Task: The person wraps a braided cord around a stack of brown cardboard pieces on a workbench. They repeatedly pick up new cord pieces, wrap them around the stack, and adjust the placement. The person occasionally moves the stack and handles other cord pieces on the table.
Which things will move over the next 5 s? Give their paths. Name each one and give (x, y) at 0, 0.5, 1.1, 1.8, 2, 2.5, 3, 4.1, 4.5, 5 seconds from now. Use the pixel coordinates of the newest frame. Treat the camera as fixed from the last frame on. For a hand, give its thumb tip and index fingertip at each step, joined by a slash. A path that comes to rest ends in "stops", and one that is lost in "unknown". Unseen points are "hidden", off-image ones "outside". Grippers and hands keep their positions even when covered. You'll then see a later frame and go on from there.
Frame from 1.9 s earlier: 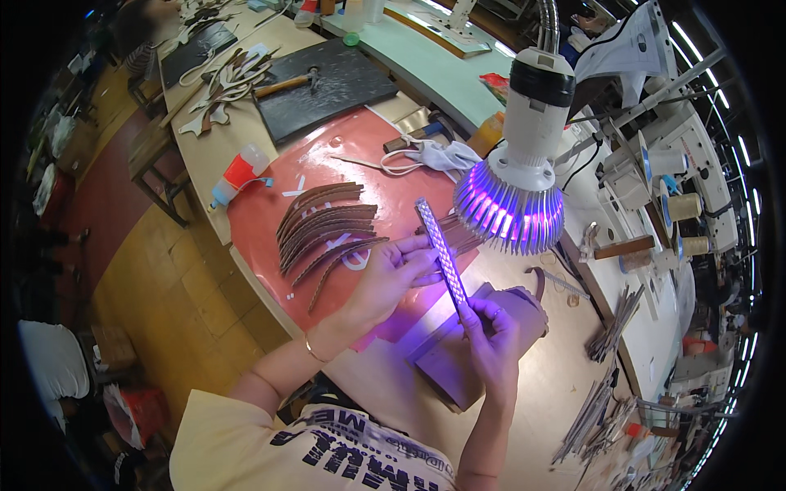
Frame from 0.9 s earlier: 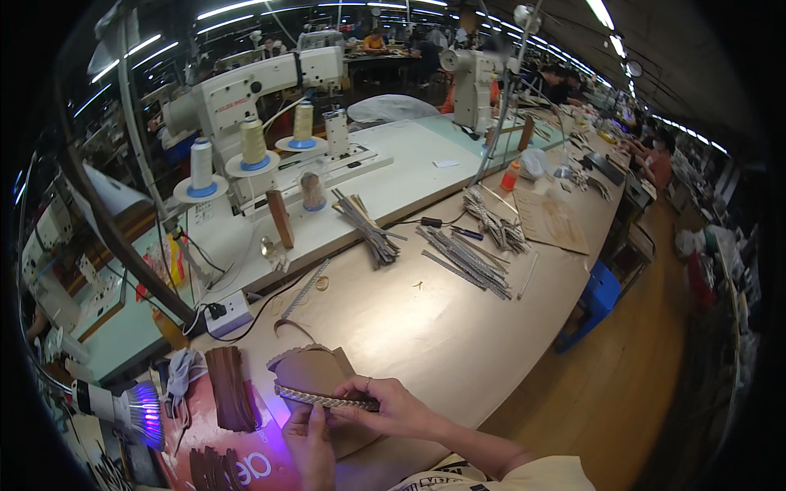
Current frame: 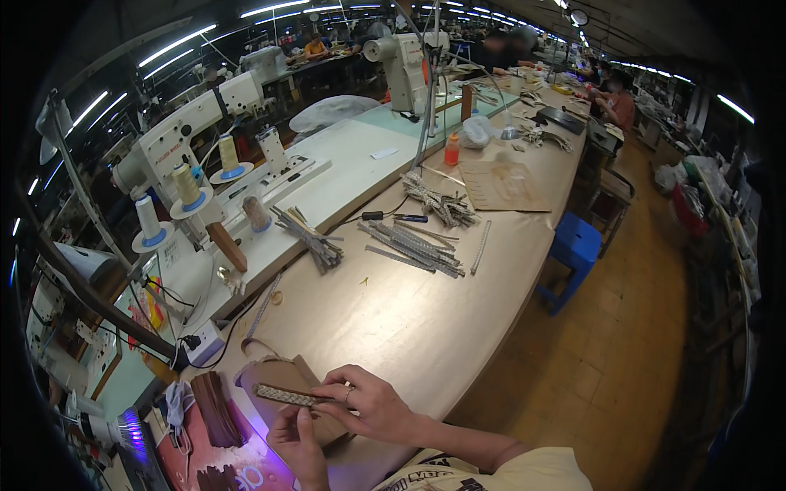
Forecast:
braided strip on brown leather backing: (305, 400) (298, 403) (300, 405) (293, 408) (275, 407) (262, 423) (256, 468) outside hidden hidden
left hand: (302, 409)/(307, 405) (299, 412)/(302, 406) (302, 416)/(304, 411) (292, 412)/(286, 401) (263, 404)/(260, 398) (215, 412)/(210, 404) (244, 460)/(236, 456) (237, 489)/(229, 484) (243, 489)/(228, 478) outside/(217, 489)
right hand: (323, 408)/(318, 389) (330, 411)/(315, 391) (326, 414)/(317, 394) (313, 421)/(311, 412) (311, 422)/(312, 417) (310, 425)/(305, 422) (318, 405)/(321, 404) (329, 405)/(327, 401) (328, 408)/(326, 401) (356, 357)/(359, 353)

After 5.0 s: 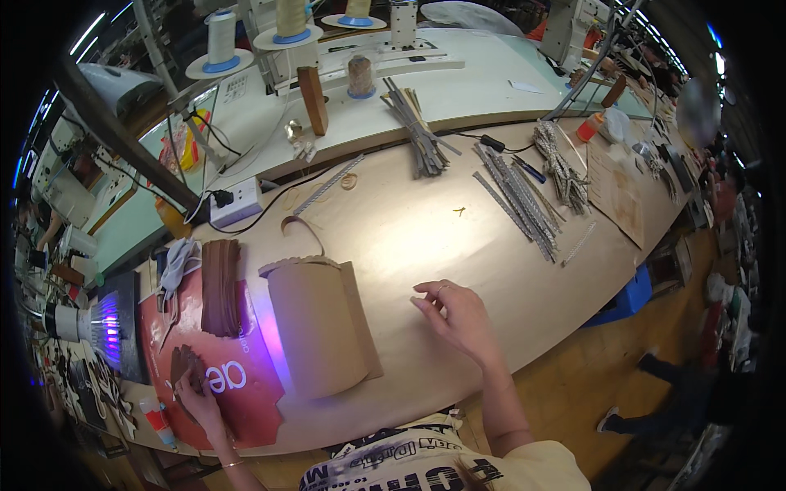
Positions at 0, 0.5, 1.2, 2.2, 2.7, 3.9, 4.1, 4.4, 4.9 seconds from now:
narrow pale braided strip: (578, 244) (579, 244) (496, 328) (472, 228) stops
silver braided strip: (329, 184) (329, 184) (329, 184) (329, 184) (327, 184) (221, 316) (232, 316) (260, 300) (257, 310)
left hand: (203, 379)/(188, 369) (216, 338)/(200, 327) (265, 361)/(260, 348) (343, 368)/(336, 349) (351, 362)/(345, 351) (189, 324)/(195, 322) (204, 319)/(213, 308) (232, 310)/(248, 307) (232, 325)/(231, 319)
right hand: (420, 299)/(422, 293) (564, 266)/(572, 256) (521, 270)/(504, 274) (408, 206)/(414, 190) (363, 168)/(362, 158) (251, 295)/(243, 280) (257, 314)/(231, 308) (277, 292)/(278, 289) (255, 302)/(258, 302)

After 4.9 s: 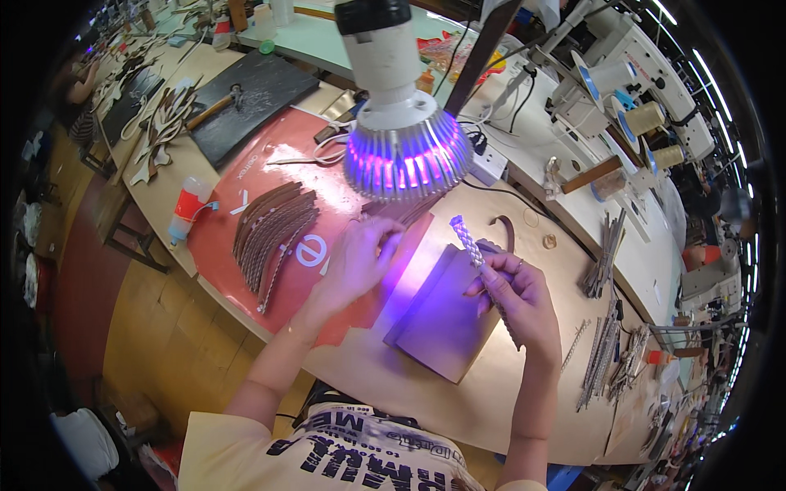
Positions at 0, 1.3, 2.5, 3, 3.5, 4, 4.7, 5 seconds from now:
silver braided strip: (486, 277) (522, 265) (487, 337) (523, 335) (500, 326) (451, 295) (447, 285) (470, 279)
plain brown leather strip: hidden hidden (452, 282) (476, 311) (452, 292) (444, 294) (439, 293) (448, 288)
left hand: (398, 237)/(397, 230) (396, 250)/(400, 245) (429, 256)/(430, 214) (444, 285)/(440, 274) (416, 277)/(413, 267) (413, 274)/(411, 257) stops
right hand: (486, 268)/(474, 265) (519, 270)/(510, 275) (484, 344)/(471, 334) (522, 325)/(516, 327) (509, 310)/(500, 315) (444, 289)/(445, 299) (447, 285)/(446, 306) (476, 267)/(464, 273)

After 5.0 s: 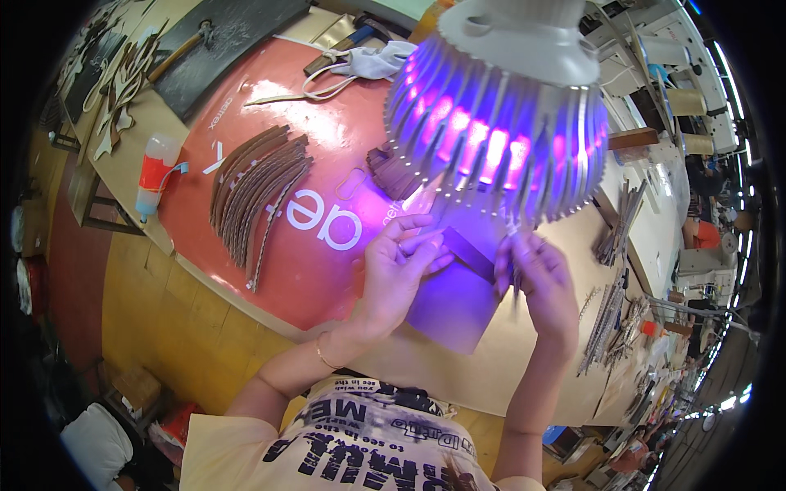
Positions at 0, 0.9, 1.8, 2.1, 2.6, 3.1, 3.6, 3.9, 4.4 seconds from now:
silver braided strip: (515, 264) (542, 238) (508, 267) (489, 265) (479, 261) stops
left hand: (435, 241)/(431, 218) (469, 228)/(480, 223) (460, 257)/(455, 239) (450, 241)/(447, 214) (443, 242)/(437, 203) stops
right hand: (511, 239)/(495, 243) (603, 250)/(619, 234) (500, 258)/(490, 259) (476, 254)/(472, 256) (469, 252)/(467, 262) stops

